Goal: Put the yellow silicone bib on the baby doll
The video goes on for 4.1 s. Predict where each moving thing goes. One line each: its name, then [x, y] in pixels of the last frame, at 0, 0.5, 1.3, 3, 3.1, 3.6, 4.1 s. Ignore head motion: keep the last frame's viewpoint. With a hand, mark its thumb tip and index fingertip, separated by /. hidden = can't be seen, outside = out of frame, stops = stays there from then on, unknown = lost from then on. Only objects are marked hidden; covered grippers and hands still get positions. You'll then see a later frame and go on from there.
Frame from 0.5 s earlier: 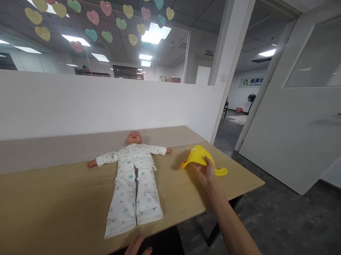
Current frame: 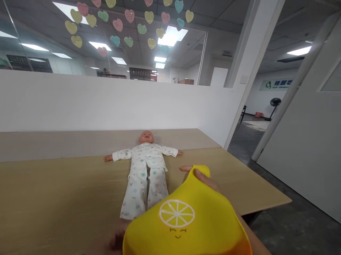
yellow silicone bib with orange pocket: [180, 221] [145, 187] [147, 150] [147, 156] stops
baby doll in white pajamas: [147, 161] [147, 161] [147, 161] [149, 169] [148, 169] [148, 169] [146, 138]
right hand: [195, 169]/[182, 168] [167, 157]/[161, 152] [156, 123]/[153, 124] [153, 140]/[153, 140] [153, 141]/[152, 141] [149, 141]/[149, 141] [149, 141]/[149, 141]

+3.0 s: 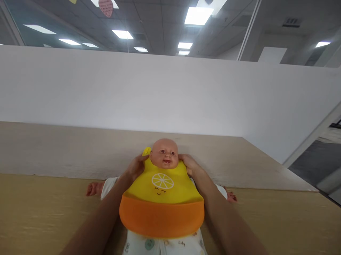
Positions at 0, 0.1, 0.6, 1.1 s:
baby doll in white pajamas: [164, 241] [163, 243] [163, 247] [163, 157]
right hand: [174, 159]/[174, 158] [173, 160]/[172, 159] [167, 162]/[167, 161] [167, 161]/[167, 160]

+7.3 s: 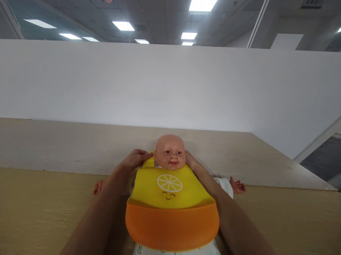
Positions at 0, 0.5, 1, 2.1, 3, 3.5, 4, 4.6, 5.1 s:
yellow silicone bib with orange pocket: [170, 197] [171, 197] [170, 197] [166, 192] [166, 190] [166, 189] [167, 189] [166, 187] [166, 182]
baby doll in white pajamas: [173, 252] [174, 254] [174, 253] [172, 245] [171, 240] [171, 238] [171, 237] [171, 234] [172, 229]
left hand: [156, 155]/[149, 161] [154, 157]/[152, 156] [159, 158]/[159, 156] [153, 156]/[157, 159] [149, 156]/[155, 152] [149, 158]/[155, 155] [150, 158]/[156, 157] [152, 156]/[155, 160] [149, 163]/[147, 158]

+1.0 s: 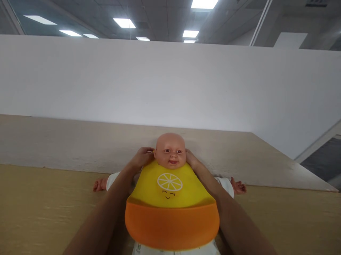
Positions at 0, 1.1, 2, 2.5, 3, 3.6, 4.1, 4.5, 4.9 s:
yellow silicone bib with orange pocket: [170, 196] [166, 191] [166, 189] [166, 188] [167, 188] [166, 186] [166, 183] [166, 178] [166, 173]
baby doll in white pajamas: [173, 252] [172, 244] [170, 239] [170, 237] [170, 236] [170, 232] [171, 225] stops
left hand: [159, 157]/[159, 155] [153, 155]/[157, 157] [150, 155]/[155, 150] [149, 157]/[155, 154] [150, 157]/[156, 156] [152, 155]/[155, 159] [149, 161]/[147, 157] [150, 164]/[148, 160] [150, 161]/[149, 160]
right hand: [174, 152]/[175, 156] [180, 156]/[177, 157] unknown

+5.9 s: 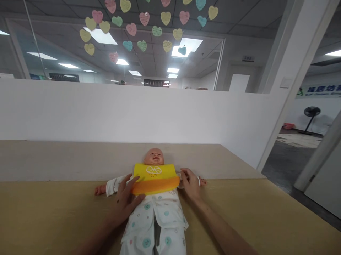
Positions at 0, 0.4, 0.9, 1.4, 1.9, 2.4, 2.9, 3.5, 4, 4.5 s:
left hand: [139, 194]/[138, 180] [132, 195]/[131, 182] [109, 192]/[115, 184] [114, 184]/[116, 180] [115, 180]/[116, 181] [114, 184]/[115, 181] [115, 229]/[124, 213] [121, 236]/[127, 226] [120, 235]/[125, 229] [120, 231]/[126, 223]
right hand: [182, 173]/[179, 171] [183, 182]/[178, 175] [191, 185]/[185, 179] [194, 177]/[191, 173] [191, 175]/[189, 176] [192, 178]/[190, 175] [190, 217]/[181, 202] [179, 226]/[174, 209] [176, 224]/[173, 208] [176, 226]/[174, 206]

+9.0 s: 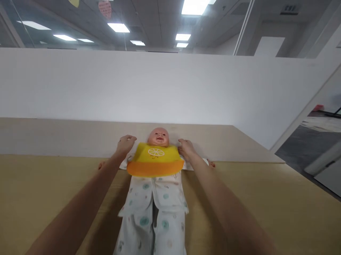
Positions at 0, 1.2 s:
yellow silicone bib with orange pocket: [156, 159] [153, 193]
baby doll in white pajamas: [155, 182] [153, 235]
left hand: [136, 140]/[136, 141] [145, 161]/[146, 148]
right hand: [178, 139]/[177, 139] [178, 154]/[174, 154]

